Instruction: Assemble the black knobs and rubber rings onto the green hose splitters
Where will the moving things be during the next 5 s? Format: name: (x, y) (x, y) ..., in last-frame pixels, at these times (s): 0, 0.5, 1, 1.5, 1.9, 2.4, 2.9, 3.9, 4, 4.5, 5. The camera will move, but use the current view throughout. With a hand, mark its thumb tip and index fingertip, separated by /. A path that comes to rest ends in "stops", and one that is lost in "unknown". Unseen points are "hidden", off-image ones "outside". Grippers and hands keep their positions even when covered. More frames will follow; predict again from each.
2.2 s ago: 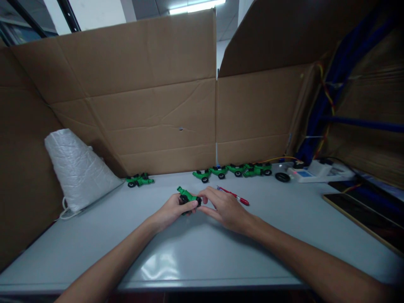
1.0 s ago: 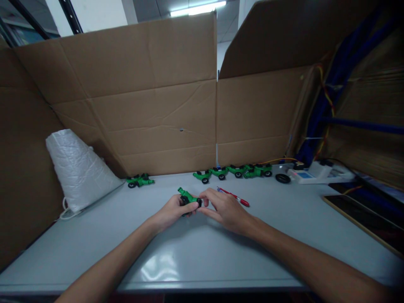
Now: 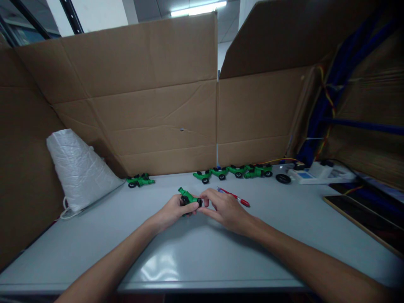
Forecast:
left hand: (201, 205)/(195, 213) (200, 204)/(195, 212) (199, 204)/(196, 212) (199, 202)/(195, 213) (199, 203)/(195, 213) (199, 203)/(195, 213) (200, 204)/(195, 214) (198, 201)/(193, 211) (196, 198)/(192, 206) (193, 193)/(191, 199) (192, 191)/(191, 200)
right hand: (201, 209)/(201, 204) (202, 209)/(200, 203) (201, 209)/(199, 201) (201, 208)/(198, 201) (201, 208)/(198, 202) (200, 208)/(198, 201) (201, 208)/(198, 202) (201, 206)/(199, 201) (202, 205)/(200, 201) (203, 212)/(197, 200) (207, 204)/(202, 203)

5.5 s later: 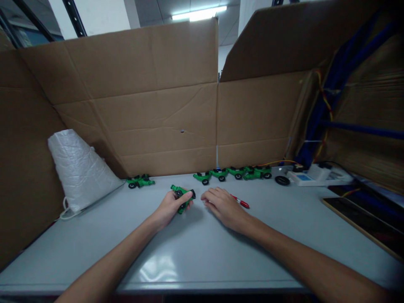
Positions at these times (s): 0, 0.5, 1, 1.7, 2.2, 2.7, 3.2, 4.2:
green hose splitter with black knobs: (183, 197) (186, 197) (185, 194) (190, 196) (193, 198) (194, 198) stops
small white ring: hidden (204, 194) (203, 195) (202, 197) (199, 203) stops
left hand: (193, 194)/(192, 201) (192, 195)/(194, 198) (188, 187)/(191, 195) (191, 190)/(194, 196) (195, 194)/(195, 191) (196, 196)/(196, 191) (197, 196)/(196, 191) (197, 196)/(197, 195)
right hand: (206, 203)/(203, 205) (207, 195)/(206, 197) (205, 196)/(203, 198) (205, 198)/(204, 200) (203, 203)/(201, 205) (203, 203)/(201, 205) (199, 203)/(201, 193) (199, 202)/(195, 194)

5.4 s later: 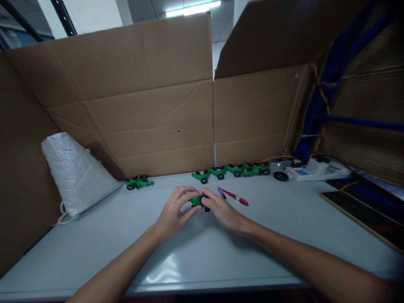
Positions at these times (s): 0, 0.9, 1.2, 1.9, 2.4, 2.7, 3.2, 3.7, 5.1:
left hand: (199, 209)/(202, 195) (200, 211)/(206, 197) (200, 210)/(205, 195) (196, 203)/(194, 194) (199, 207)/(200, 190) (199, 210)/(200, 196) (201, 213)/(203, 199) (197, 205)/(196, 193) (193, 201)/(195, 187)
right hand: (201, 199)/(197, 204) (204, 202)/(199, 208) (204, 202)/(199, 206) (198, 196)/(195, 192) (201, 194)/(198, 190) (198, 200)/(195, 193) (199, 206)/(195, 203) (203, 203)/(195, 190) (203, 196)/(199, 196)

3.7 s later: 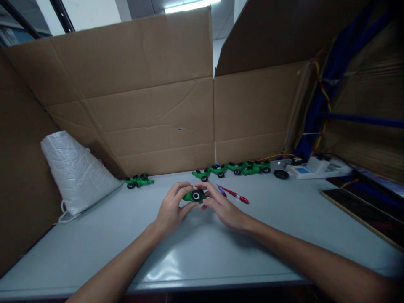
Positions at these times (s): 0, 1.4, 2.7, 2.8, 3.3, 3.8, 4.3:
green hose splitter with black knobs: (194, 196) (196, 194) (194, 205) stops
left hand: (197, 203)/(196, 191) (193, 198)/(195, 185) (197, 202)/(196, 198) (196, 202)/(196, 199) (197, 202)/(195, 199) (196, 203)/(195, 199) (196, 204)/(192, 194)
right hand: (204, 201)/(195, 188) (203, 194)/(199, 194) (200, 204)/(202, 203) (200, 204)/(202, 201) (199, 204)/(200, 199) (199, 206)/(198, 199) (200, 204)/(197, 196)

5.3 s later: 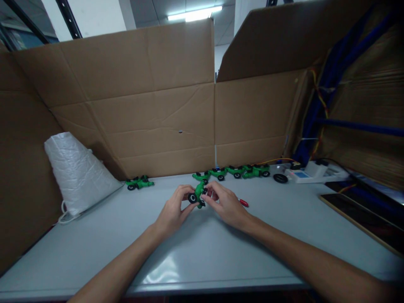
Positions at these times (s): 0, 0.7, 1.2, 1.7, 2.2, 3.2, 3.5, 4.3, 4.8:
green hose splitter with black knobs: (198, 195) (196, 198) (194, 191) (196, 196) (200, 200) (200, 202) (199, 201) (188, 192) (190, 192)
left hand: (197, 204)/(196, 194) (195, 195)/(194, 191) (193, 195)/(189, 182) (195, 197)/(192, 189) (200, 203)/(198, 195) (200, 199)/(201, 199) (199, 198)/(200, 198) (186, 185)/(187, 190) (187, 186)/(188, 191)
right hand: (204, 196)/(205, 193) (205, 194)/(206, 197) (203, 198)/(202, 195) (203, 193)/(203, 197) (201, 199)/(207, 202) (201, 201)/(206, 205) (200, 200)/(204, 204) (203, 195)/(201, 192) (204, 195)/(203, 195)

